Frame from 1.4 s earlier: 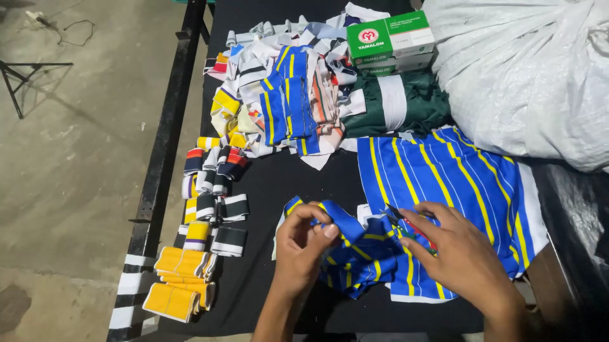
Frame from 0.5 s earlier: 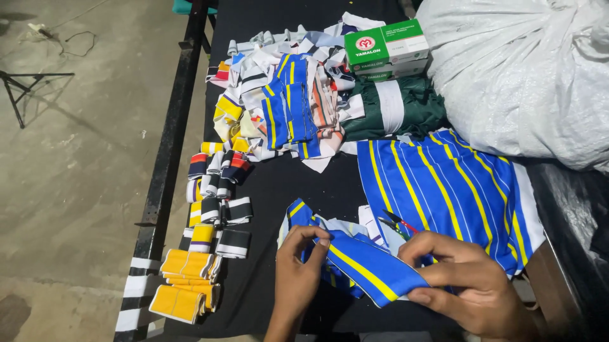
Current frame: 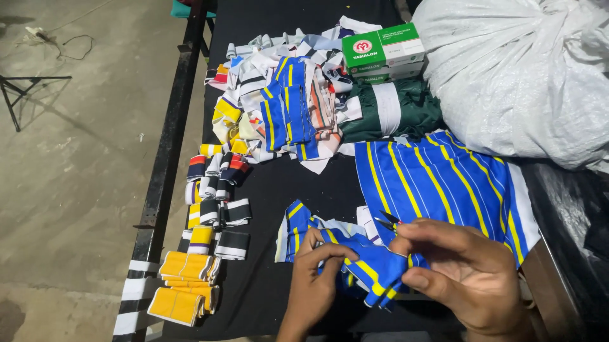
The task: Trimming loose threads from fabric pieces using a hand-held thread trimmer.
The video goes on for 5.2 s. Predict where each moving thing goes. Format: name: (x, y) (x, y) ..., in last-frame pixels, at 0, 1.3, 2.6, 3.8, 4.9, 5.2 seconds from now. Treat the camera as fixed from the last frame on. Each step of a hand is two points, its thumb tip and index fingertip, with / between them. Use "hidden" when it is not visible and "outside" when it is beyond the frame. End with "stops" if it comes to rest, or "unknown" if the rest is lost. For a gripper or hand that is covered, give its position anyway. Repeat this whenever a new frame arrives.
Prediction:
narrow blue fabric strip with yellow stripe: (366, 264) (319, 114) stops
blue and yellow striped fabric piece: (319, 237) (319, 237) (360, 223) (320, 223) (336, 227) (340, 226)
red and green thread snips: (392, 223) (392, 223) (396, 216) (406, 238) (432, 228) (442, 213)
left hand: (341, 252)/(357, 260) (350, 193)/(344, 187) (328, 205)/(342, 209) (380, 255)/(373, 254) (252, 211)/(273, 193) (263, 216)/(270, 208)
right hand: (409, 280)/(406, 232) (355, 100)/(357, 71) (385, 219)/(385, 203) (382, 251)/(381, 242) (411, 244)/(416, 239) (420, 225)/(428, 224)

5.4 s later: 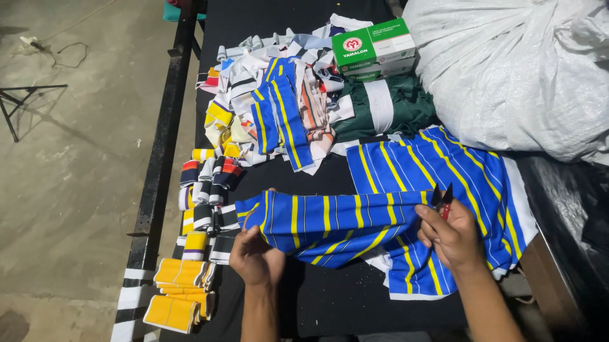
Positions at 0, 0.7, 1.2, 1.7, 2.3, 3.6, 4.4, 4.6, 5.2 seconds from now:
blue and yellow striped fabric piece: (328, 225) (303, 228) (296, 224) (310, 226) (325, 233) (333, 254) (313, 244) stops
red and green thread snips: (442, 202) (397, 232) hidden hidden hidden (392, 242) (387, 244) (385, 241) (395, 231)
left hand: (255, 226)/(266, 196) (369, 254)/(354, 207) (353, 237)/(354, 236) (271, 206)/(283, 178) (300, 206)/(317, 193) (306, 223)/(306, 239) (355, 254)/(344, 263) (348, 245)/(337, 254) (335, 245)/(356, 230)
right hand: (419, 211)/(420, 203) (377, 237)/(374, 231) (363, 284)/(355, 265) (355, 275)/(353, 269) (362, 279)/(358, 256) (373, 253)/(366, 237) (373, 255)/(362, 250) (369, 251)/(361, 238) (373, 240)/(363, 225)

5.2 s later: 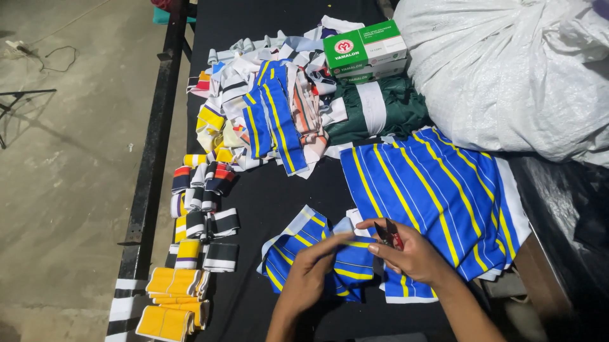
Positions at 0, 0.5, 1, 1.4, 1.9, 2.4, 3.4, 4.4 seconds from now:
red and green thread snips: (391, 237) (389, 237) (379, 238) (387, 253) stops
left hand: (331, 252)/(352, 237) (356, 262)/(359, 267) (357, 259)/(359, 263) (354, 253)/(356, 248) (361, 263)/(362, 248) (361, 261)/(364, 246) stops
right hand: (369, 246)/(359, 231) (369, 246)/(358, 238) (385, 232)/(359, 232) (372, 259)/(362, 248) (375, 263)/(366, 254) (374, 262)/(364, 259) stops

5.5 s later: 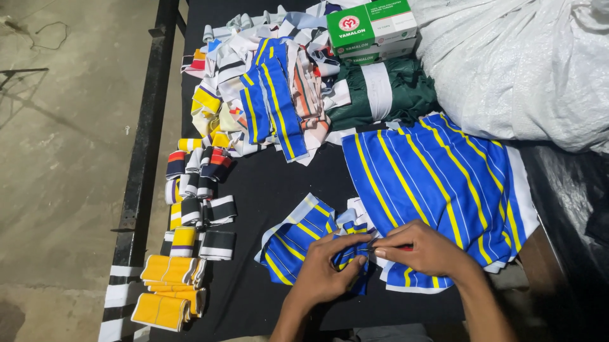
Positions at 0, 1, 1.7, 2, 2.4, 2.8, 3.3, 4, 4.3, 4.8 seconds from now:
red and green thread snips: (392, 247) (392, 247) (392, 246) (391, 246) (392, 246) (391, 247) (393, 245) (397, 225) (402, 223) (394, 225)
left hand: (366, 257)/(372, 237) (363, 252)/(364, 245) (366, 255)/(368, 243) (366, 255)/(369, 243) (367, 255)/(370, 244) (369, 256)/(372, 243) (367, 255)/(371, 241) (363, 254)/(362, 220) (342, 242)/(350, 220) (368, 258)/(367, 255)
right hand: (377, 256)/(368, 249) (378, 256)/(370, 250) (378, 254)/(371, 250) (376, 252)/(370, 254) (374, 253)/(371, 259) (373, 254)/(389, 265) (376, 253)/(369, 252) (376, 238)/(384, 236) (384, 235)/(386, 237) (376, 237)/(392, 239)

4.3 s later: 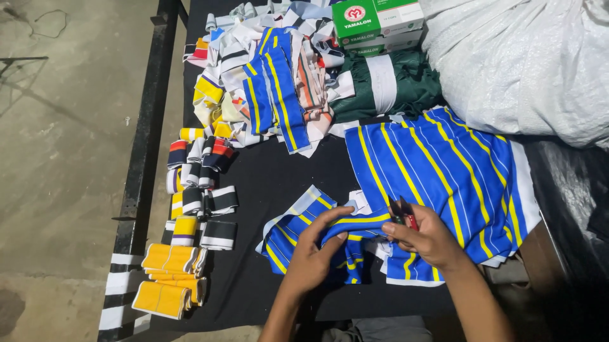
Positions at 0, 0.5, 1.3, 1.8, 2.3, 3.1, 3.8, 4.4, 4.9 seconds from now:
red and green thread snips: (403, 215) (396, 217) (400, 240) (398, 240) (396, 240) (397, 238) (396, 239) (386, 226) (401, 228)
left hand: (344, 232)/(353, 210) (370, 249)/(369, 246) (364, 245)/(366, 231) (369, 247)/(372, 234) (369, 247)/(372, 232) (371, 248)/(373, 233) (374, 252)/(375, 230) (366, 246)/(362, 216) (339, 234)/(333, 235)
right hand: (386, 226)/(387, 229) (378, 229)/(394, 231) (384, 247)/(375, 239) (378, 246)/(371, 242) (375, 244)/(370, 249) (376, 245)/(373, 248) (377, 245)/(391, 258) (367, 238)/(367, 235) (387, 242)/(386, 242)

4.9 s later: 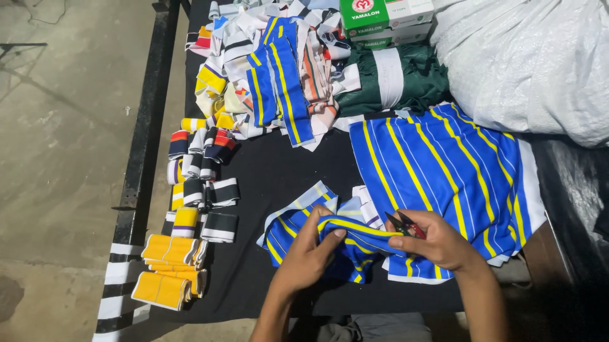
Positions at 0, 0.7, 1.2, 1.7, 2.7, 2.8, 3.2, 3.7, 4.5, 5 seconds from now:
blue and yellow striped fabric piece: (325, 232) (318, 226) stops
red and green thread snips: (406, 225) (398, 222) (397, 220) (396, 222) (401, 240) stops
left hand: (343, 229)/(338, 230) (354, 249)/(380, 255) (374, 249)/(372, 240) (372, 248)/(374, 249) (365, 243)/(367, 231) (365, 243)/(369, 231) (371, 247)/(374, 234) stops
right hand: (392, 239)/(390, 239) (381, 234)/(377, 230) (379, 227)/(377, 223) (377, 230)/(377, 229) (387, 247)/(377, 241) (387, 246)/(378, 238) (385, 246)/(375, 241) (381, 246)/(378, 249) (380, 244)/(394, 256) (381, 244)/(377, 246)

